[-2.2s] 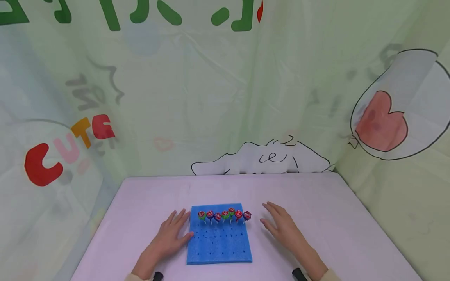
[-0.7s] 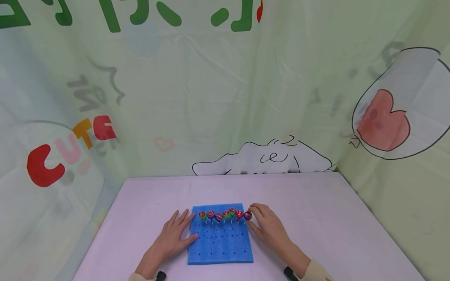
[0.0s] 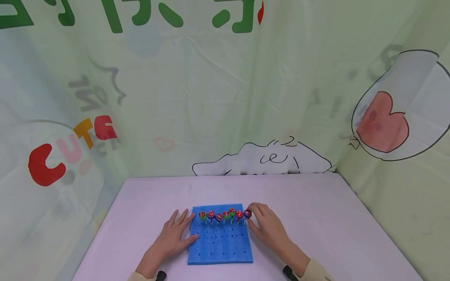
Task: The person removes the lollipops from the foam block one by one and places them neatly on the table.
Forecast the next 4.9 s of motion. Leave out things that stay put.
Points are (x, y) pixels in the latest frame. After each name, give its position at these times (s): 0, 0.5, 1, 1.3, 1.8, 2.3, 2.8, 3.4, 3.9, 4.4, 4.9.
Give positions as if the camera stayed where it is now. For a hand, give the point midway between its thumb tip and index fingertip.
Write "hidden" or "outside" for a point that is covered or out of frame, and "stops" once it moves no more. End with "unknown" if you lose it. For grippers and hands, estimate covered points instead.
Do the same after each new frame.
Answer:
purple lollipop: (247, 215) (248, 212) (247, 216) (247, 223) (247, 223) (252, 222) (255, 221) (257, 223) stops
right hand: (258, 215) (258, 212) (258, 215) (257, 219) (257, 221) (262, 219) (265, 218) stops

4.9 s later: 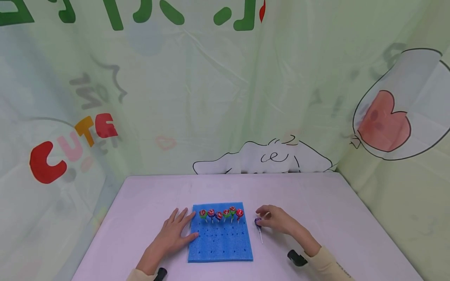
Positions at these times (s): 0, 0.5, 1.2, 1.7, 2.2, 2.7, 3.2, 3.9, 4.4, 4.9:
red lollipop: (240, 214) (240, 214) (240, 214) (240, 214) (240, 214) (239, 211) (240, 209) (238, 222) (240, 222) (247, 222)
right hand: (267, 218) (261, 213) (250, 213) (250, 214) (250, 214) (250, 210) (251, 209) (248, 220) (250, 220) (256, 219)

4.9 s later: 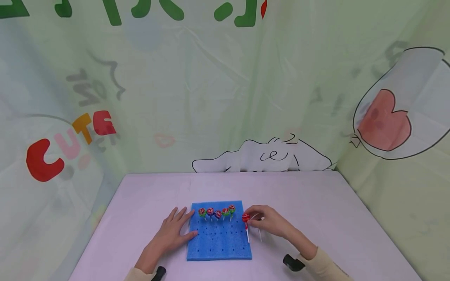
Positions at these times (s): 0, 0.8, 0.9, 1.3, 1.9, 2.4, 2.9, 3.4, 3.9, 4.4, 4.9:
red lollipop: (246, 221) (256, 218) (257, 218) (262, 216) (266, 220) stops
right hand: (255, 218) (265, 217) (266, 217) (272, 215) (277, 219) (278, 221) (278, 221) (278, 218) (272, 206) (261, 202) (252, 206)

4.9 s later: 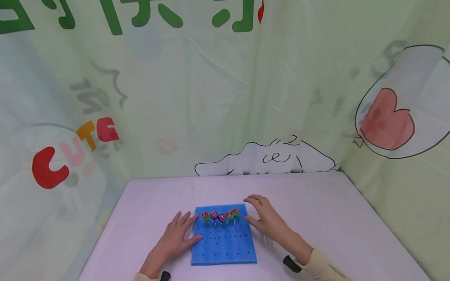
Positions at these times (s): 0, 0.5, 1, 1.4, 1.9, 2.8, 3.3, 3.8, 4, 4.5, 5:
green lollipop: (235, 214) (235, 214) (235, 213) (235, 213) (235, 211) (237, 218) (238, 219) (241, 221) (244, 221) (252, 221) (259, 219)
right hand: (255, 209) (248, 211) (246, 213) (245, 213) (246, 209) (247, 215) (247, 217) (251, 218) (254, 218) (261, 217) (269, 216)

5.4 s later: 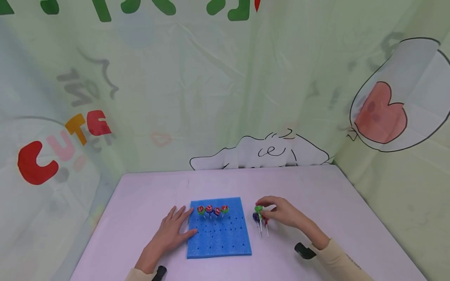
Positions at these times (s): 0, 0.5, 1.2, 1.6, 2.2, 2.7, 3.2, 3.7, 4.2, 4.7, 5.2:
green lollipop: (259, 211) (265, 212) (272, 214) (273, 216) (273, 217) (279, 216) stops
right hand: (269, 208) (275, 209) (282, 213) (283, 215) (282, 216) (282, 215) (281, 214) (273, 210) (262, 209) (251, 211) (239, 211)

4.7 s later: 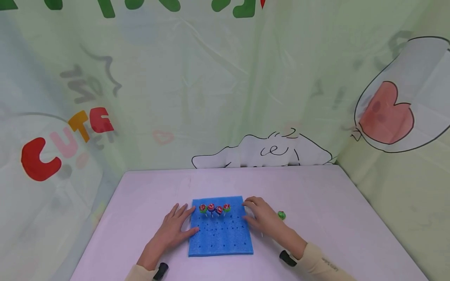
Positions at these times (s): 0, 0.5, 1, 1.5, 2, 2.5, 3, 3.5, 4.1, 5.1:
green lollipop: (227, 208) (227, 208) (227, 208) (226, 209) (226, 208) (225, 205) (226, 205) (226, 205) (229, 201) (237, 208)
right hand: (253, 211) (241, 210) (237, 210) (236, 210) (237, 208) (236, 205) (236, 204) (236, 204) (239, 201) (247, 206)

